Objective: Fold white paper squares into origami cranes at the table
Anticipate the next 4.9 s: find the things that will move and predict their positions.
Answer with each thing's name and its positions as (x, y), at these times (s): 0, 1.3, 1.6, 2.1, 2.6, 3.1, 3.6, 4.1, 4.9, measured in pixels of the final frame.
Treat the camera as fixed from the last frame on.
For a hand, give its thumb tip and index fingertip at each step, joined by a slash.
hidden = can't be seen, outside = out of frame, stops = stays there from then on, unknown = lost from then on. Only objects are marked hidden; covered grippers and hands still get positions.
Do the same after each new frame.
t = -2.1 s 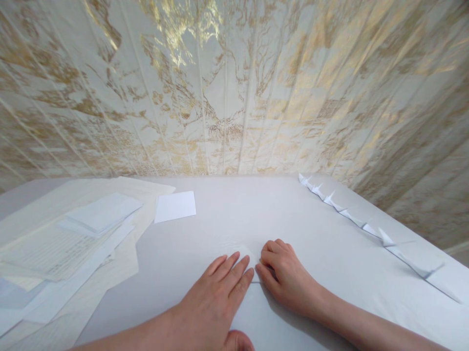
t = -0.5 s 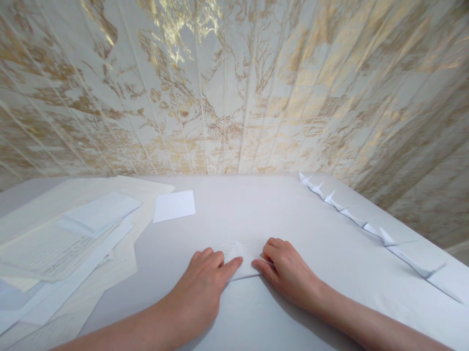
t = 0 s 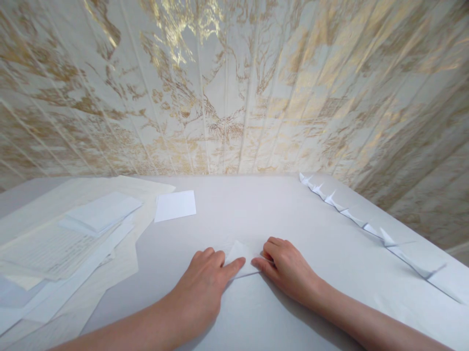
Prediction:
white folded origami paper: (240, 261) (241, 267) (241, 268) (243, 270) (245, 271) (244, 271) (247, 270) (244, 269) (239, 271)
left hand: (219, 279)/(246, 264) (235, 276)/(228, 287) (234, 269)/(224, 286) (230, 272)/(241, 258) (235, 278)/(247, 269) (235, 280)/(247, 270) (250, 324)/(248, 272) outside/(258, 279) outside/(218, 288)
right hand: (255, 258)/(266, 267) (251, 276)/(260, 287) (254, 265)/(260, 279) (252, 267)/(251, 269) (252, 267)/(251, 271) (252, 269)/(251, 271) (275, 271)/(265, 254) (274, 294)/(253, 283) (275, 292)/(254, 283)

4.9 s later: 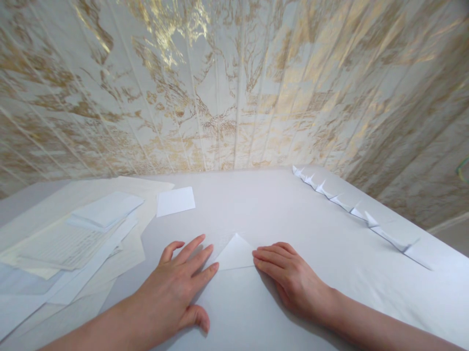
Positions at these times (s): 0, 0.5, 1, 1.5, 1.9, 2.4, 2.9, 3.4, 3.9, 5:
white folded origami paper: (236, 254) (236, 254) (233, 236) (232, 225) (232, 224) (232, 228) (236, 228) (228, 219) (224, 225) (226, 227)
left hand: (211, 328)/(218, 270) (205, 283)/(209, 264) (221, 252)/(224, 255) (223, 232)/(222, 221) (222, 232)/(222, 218) (222, 229)/(224, 224) (227, 239)/(233, 229) (213, 218)/(215, 220) (215, 216)/(206, 228) (217, 237)/(227, 225)
right hand: (268, 269)/(249, 263) (265, 267)/(257, 249) (249, 242)/(244, 245) (241, 224)/(246, 227) (243, 221)/(246, 215) (243, 226)/(244, 226) (246, 218)/(249, 225) (242, 232)/(244, 230) (246, 228)/(249, 214) (240, 239)/(231, 234)

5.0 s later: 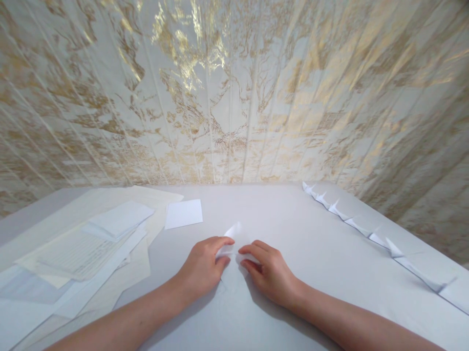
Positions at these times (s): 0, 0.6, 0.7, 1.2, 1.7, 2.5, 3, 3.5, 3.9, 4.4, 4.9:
white folded origami paper: (234, 246) (233, 259) (233, 258) (237, 266) (234, 265) (244, 255) (243, 257) (239, 243) (239, 246) (247, 244) (245, 243)
left hand: (224, 256)/(234, 243) (220, 255)/(222, 257) (221, 254)/(222, 259) (234, 265)/(227, 267) (222, 234)/(238, 257) (241, 261)/(235, 262) (243, 263)/(237, 259) (238, 252)/(231, 254) (239, 258)/(229, 240) (249, 256)/(240, 253) (250, 252)/(238, 251)
right hand: (248, 260)/(239, 253) (249, 256)/(246, 258) (247, 256)/(248, 261) (250, 259)/(245, 264) (244, 258)/(245, 264) (248, 249)/(245, 256) (251, 258)/(246, 263) (246, 253)/(245, 252) (247, 251)/(251, 240) (245, 247)/(248, 248) (255, 241)/(253, 242)

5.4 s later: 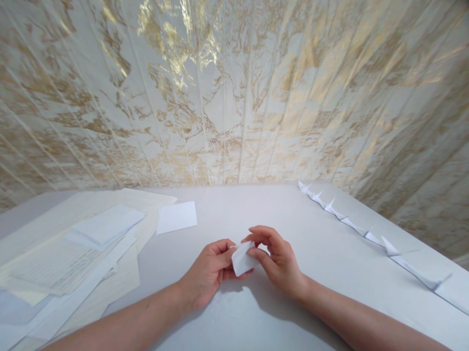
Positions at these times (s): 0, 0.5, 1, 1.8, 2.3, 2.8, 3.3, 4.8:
white folded origami paper: (243, 258) (239, 257) (240, 259) (246, 250) (242, 250) (237, 242) (238, 247) (245, 259)
left hand: (242, 247)/(239, 258) (243, 255)/(233, 263) (241, 252)/(240, 258) (243, 253)/(247, 251) (247, 261)/(241, 254) (242, 252)/(229, 235) (250, 259)/(232, 236) (241, 249)/(241, 244)
right hand: (252, 249)/(250, 233) (249, 257)/(240, 254) (241, 254)/(248, 259) (245, 250)/(249, 251) (245, 249)/(249, 236) (241, 253)/(246, 252) (241, 258)/(248, 265) (242, 252)/(249, 263)

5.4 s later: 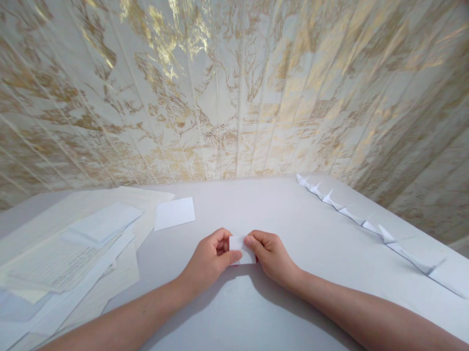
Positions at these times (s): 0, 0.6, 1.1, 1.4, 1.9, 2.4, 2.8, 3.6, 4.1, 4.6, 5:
white folded origami paper: (242, 250) (232, 260) (230, 261) (229, 264) (229, 267) (228, 268) (227, 268) (225, 270) stops
left hand: (241, 251)/(234, 253) (227, 254)/(227, 250) (223, 268)/(226, 258) (215, 265)/(225, 267) (221, 271)/(222, 282) (219, 271)/(221, 276) (220, 265)/(219, 277) (220, 266)/(216, 276) (217, 269)/(217, 274) (220, 273)/(215, 282) (219, 271)/(214, 281)
right hand: (243, 238)/(250, 255) (242, 263)/(235, 256) (241, 268)/(236, 258) (240, 273)/(236, 268) (238, 273)/(235, 275) (239, 271)/(237, 278) (239, 270)/(236, 279) (236, 268)/(236, 275) stops

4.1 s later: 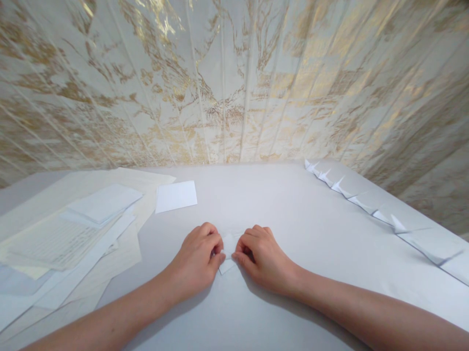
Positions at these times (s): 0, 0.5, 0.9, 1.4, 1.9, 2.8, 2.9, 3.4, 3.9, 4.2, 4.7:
white folded origami paper: (228, 253) (228, 256) (227, 257) (229, 257) (228, 257) (228, 256) (228, 257) (226, 256) (223, 255) (229, 260) (234, 267)
left hand: (220, 253)/(220, 258) (222, 257)/(217, 265) (221, 255)/(217, 265) (221, 254)/(217, 264) (222, 255)/(217, 265) (231, 251)/(218, 250) (232, 253)/(220, 249) (215, 260)/(219, 246) (211, 243)/(215, 242) (222, 260)/(221, 261) (227, 269)/(227, 273)
right hand: (236, 254)/(240, 259) (238, 254)/(240, 260) (239, 254)/(240, 259) (243, 253)/(241, 256) (237, 254)/(239, 253) (239, 252)/(240, 255) (240, 252)/(240, 254) (243, 254)/(223, 238) (240, 247)/(226, 252) (235, 259)/(236, 269) (239, 265)/(239, 268)

